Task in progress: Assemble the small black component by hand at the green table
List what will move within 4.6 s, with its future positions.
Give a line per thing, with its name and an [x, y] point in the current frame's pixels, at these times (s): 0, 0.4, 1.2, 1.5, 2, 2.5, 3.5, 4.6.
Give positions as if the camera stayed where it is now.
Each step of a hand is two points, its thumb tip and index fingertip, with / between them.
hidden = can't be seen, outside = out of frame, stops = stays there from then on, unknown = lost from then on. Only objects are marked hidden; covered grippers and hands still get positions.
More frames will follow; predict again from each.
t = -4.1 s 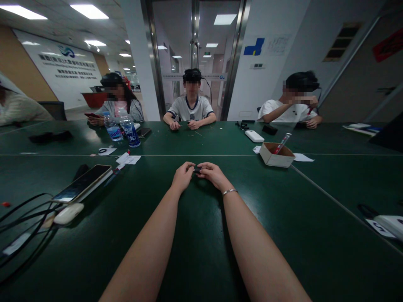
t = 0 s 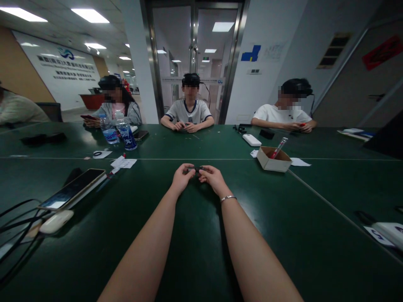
left hand: [195, 171]/[194, 167] [195, 171]/[194, 166] [196, 168]/[194, 171] [194, 168]/[192, 175] [192, 166]/[192, 177] [190, 164]/[191, 178] [194, 168]/[195, 171] [189, 164]/[189, 177]

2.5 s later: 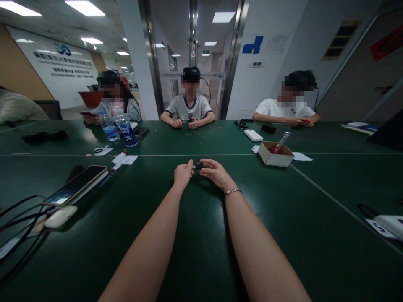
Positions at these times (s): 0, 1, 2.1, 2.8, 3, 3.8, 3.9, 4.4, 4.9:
left hand: [191, 160]/[192, 173] [195, 164]/[196, 166] [190, 160]/[190, 172] [189, 160]/[189, 173] [190, 160]/[189, 173] [194, 162]/[194, 161] stops
right hand: [201, 171]/[202, 161] [202, 162]/[204, 164] [200, 171]/[201, 162] [199, 172]/[201, 162] [199, 170]/[200, 162] [201, 164]/[203, 162] stops

